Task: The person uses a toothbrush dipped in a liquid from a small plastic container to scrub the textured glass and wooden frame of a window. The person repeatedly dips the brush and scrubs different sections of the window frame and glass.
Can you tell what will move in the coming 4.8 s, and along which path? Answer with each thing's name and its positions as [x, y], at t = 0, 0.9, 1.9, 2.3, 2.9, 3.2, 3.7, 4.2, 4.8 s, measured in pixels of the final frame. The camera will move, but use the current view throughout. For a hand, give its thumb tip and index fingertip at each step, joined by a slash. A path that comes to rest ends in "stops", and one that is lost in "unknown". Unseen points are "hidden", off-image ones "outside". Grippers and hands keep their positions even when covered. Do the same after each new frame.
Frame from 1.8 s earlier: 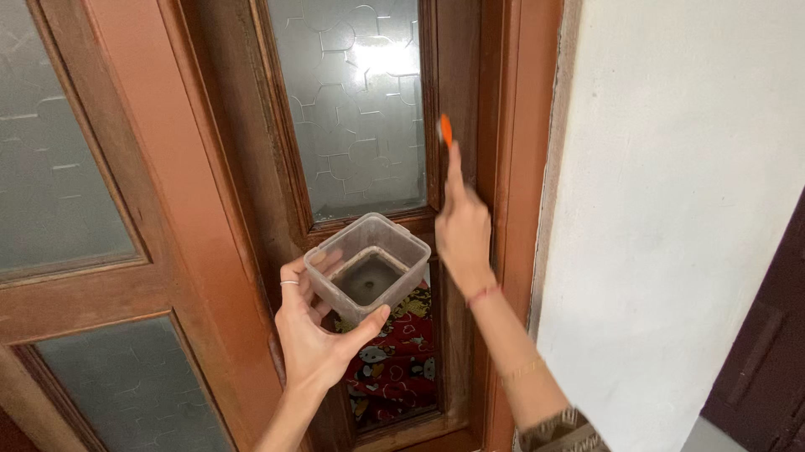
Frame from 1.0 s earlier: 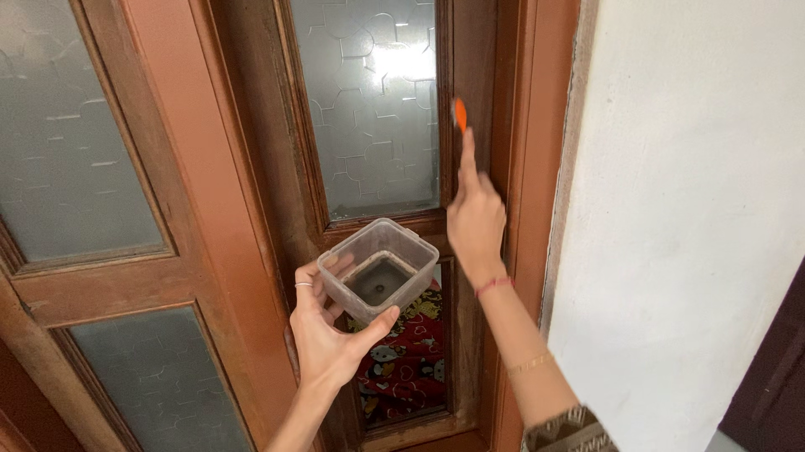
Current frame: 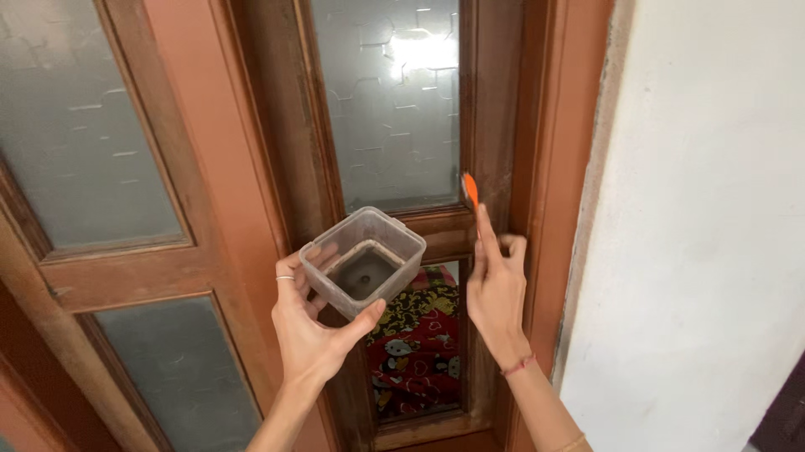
orange toothbrush: [475, 202] [456, 204] [386, 216] [369, 207] [390, 159] [391, 195] [370, 167] [390, 162] [379, 154]
small clear plastic container: [364, 262] [335, 275] [326, 283] [316, 288] [332, 287] [338, 291] [341, 285] stops
left hand: [382, 299]/[320, 249] [354, 313]/[292, 260] [347, 323]/[284, 271] [336, 331]/[270, 275] [353, 329]/[286, 274] [360, 330]/[291, 279] [363, 325]/[295, 279] [367, 325]/[295, 275] [371, 325]/[296, 273]
right hand: [480, 245]/[480, 208] [461, 241]/[448, 199] [432, 256]/[402, 220] [418, 235]/[381, 208] [441, 202]/[398, 172] [446, 207]/[392, 193] [440, 169]/[386, 168] [455, 176]/[384, 157] [449, 178]/[393, 146]

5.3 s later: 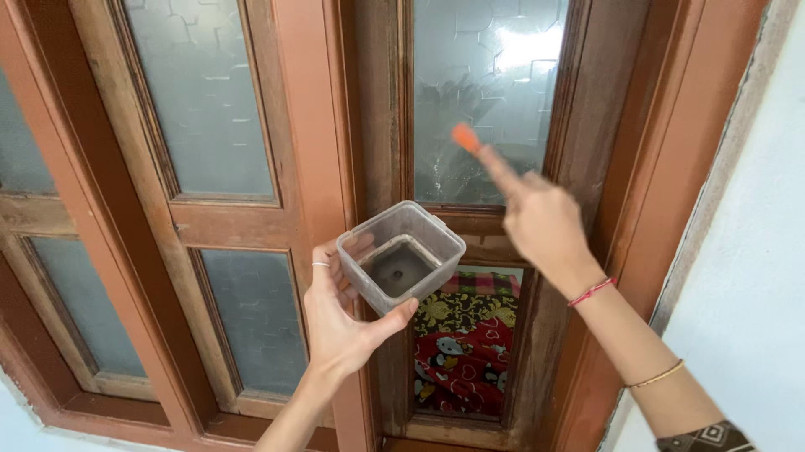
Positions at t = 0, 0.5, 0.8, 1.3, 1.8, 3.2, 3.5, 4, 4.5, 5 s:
orange toothbrush: [475, 147] [486, 141] [515, 137] [476, 189] [535, 175] [552, 101] [548, 131] [550, 91] [422, 252] [411, 375]
small clear plastic container: [400, 257] [397, 253] [397, 253] [402, 255] [401, 260] [418, 248] [415, 250] [416, 248] [392, 301] [406, 369]
left hand: [415, 302]/[358, 240] [413, 297]/[357, 236] [412, 297]/[355, 236] [417, 300]/[362, 239] [415, 302]/[360, 244] [433, 293]/[376, 231] [426, 296]/[371, 232] [427, 292]/[374, 229] [408, 344]/[355, 285] [429, 411]/[362, 360]
right hand: [520, 196]/[487, 151] [521, 206]/[498, 150] [531, 206]/[516, 144] [526, 240]/[500, 185] [535, 223]/[533, 180] [542, 157]/[551, 118] [547, 173]/[542, 134] [539, 149]/[546, 110] [450, 291]/[444, 259] [454, 377]/[428, 362]

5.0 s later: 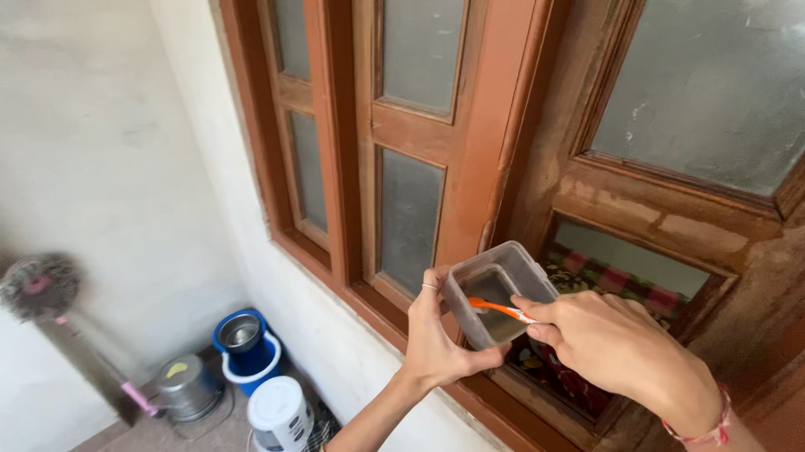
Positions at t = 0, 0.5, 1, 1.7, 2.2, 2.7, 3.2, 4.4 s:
orange toothbrush: [506, 310] [543, 216] [757, 54] [768, 42] [790, 30] [802, 26] outside outside
small clear plastic container: [501, 298] [506, 255] [549, 163] [546, 127] [545, 103] [537, 97] [532, 94] [539, 99]
left hand: [505, 342]/[464, 272] [518, 302]/[461, 228] [553, 209]/[503, 138] [544, 172]/[507, 100] [541, 149]/[509, 78] [532, 142]/[504, 70] [525, 140]/[500, 67] [532, 140]/[502, 76]
right hand: [547, 332]/[528, 310] [609, 279]/[567, 229] [772, 111]/[792, 41] [796, 118]/outside [789, 114]/[801, 30] [798, 123]/[788, 27] [804, 106]/outside outside

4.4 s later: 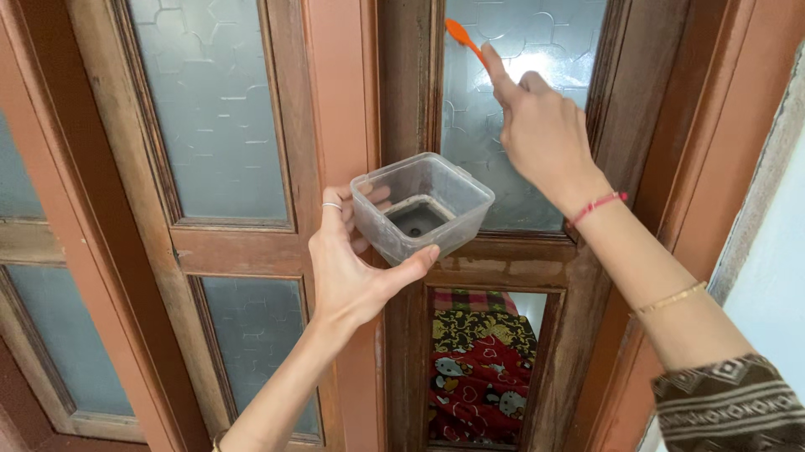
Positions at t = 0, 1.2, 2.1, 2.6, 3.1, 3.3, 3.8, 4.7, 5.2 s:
orange toothbrush: [475, 50] [511, 35] [552, 70] [514, 100] [563, 76] [561, 91] [547, 102] [470, 236] [595, 57]
small clear plastic container: [420, 210] [428, 186] [434, 209] [441, 223] [448, 220] [448, 216] [447, 218] [448, 221] [447, 213]
left hand: [433, 250]/[370, 192] [446, 224]/[377, 167] [449, 248]/[386, 182] [451, 263]/[393, 196] [434, 256]/[408, 177] [433, 254]/[407, 175] [431, 252]/[406, 174] [434, 262]/[410, 180] [430, 243]/[405, 175]
right hand: [513, 112]/[491, 53] [563, 94]/[524, 38] [571, 153]/[551, 84] [564, 154]/[543, 90] [575, 161]/[579, 81] [573, 169]/[588, 86] [552, 180]/[578, 95] [522, 241]/[485, 242] [607, 105]/[608, 64]

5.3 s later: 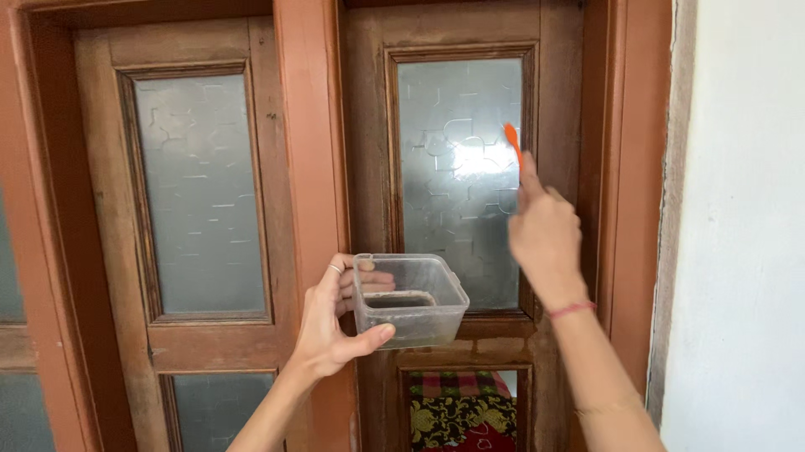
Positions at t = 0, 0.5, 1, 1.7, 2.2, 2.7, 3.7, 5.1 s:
orange toothbrush: [518, 152] [488, 147] [468, 164] [458, 135] [417, 135] [415, 87] [425, 81] [440, 200]
small clear plastic container: [407, 299] [405, 301] [404, 299] [397, 247] [393, 251] [391, 254] [388, 256] [387, 261]
left hand: [392, 329]/[371, 268] [390, 330]/[369, 268] [386, 328]/[366, 268] [381, 268]/[358, 217] [373, 266]/[357, 214] [368, 265]/[357, 215] [363, 269]/[352, 218] [362, 290]/[353, 218]
right hand: [520, 201]/[524, 161] [495, 225]/[498, 164] [498, 221]/[495, 161] [462, 209]/[464, 148] [445, 194]/[431, 137] [440, 146]/[426, 84] [458, 126]/[435, 86] [469, 213]/[445, 201]

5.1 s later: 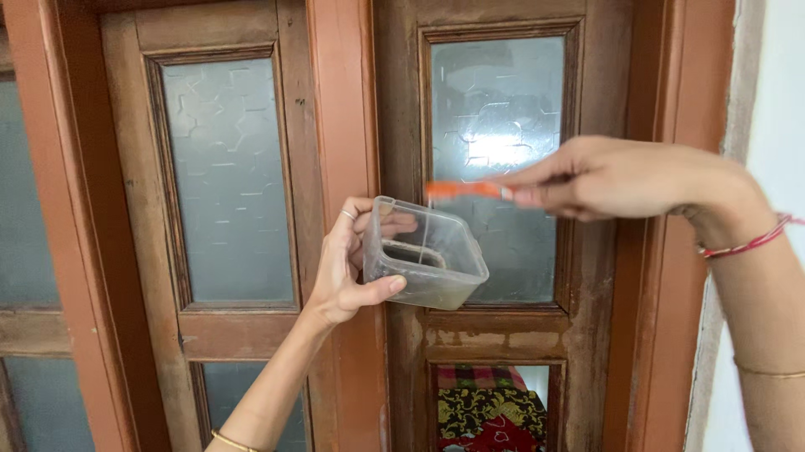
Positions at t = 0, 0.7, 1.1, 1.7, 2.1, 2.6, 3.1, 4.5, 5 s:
orange toothbrush: [478, 190] [464, 61] [453, 97] [545, 92] [536, 102] [446, 110] [495, 70] [577, 83] [572, 117]
right hand: [511, 204]/[482, 190] [508, 87]/[477, 62] [484, 126]/[471, 97] [531, 129]/[533, 109] [519, 143]/[517, 126] [453, 143]/[451, 117] [498, 93]/[501, 68] [592, 110]/[588, 81] [594, 146]/[586, 118]

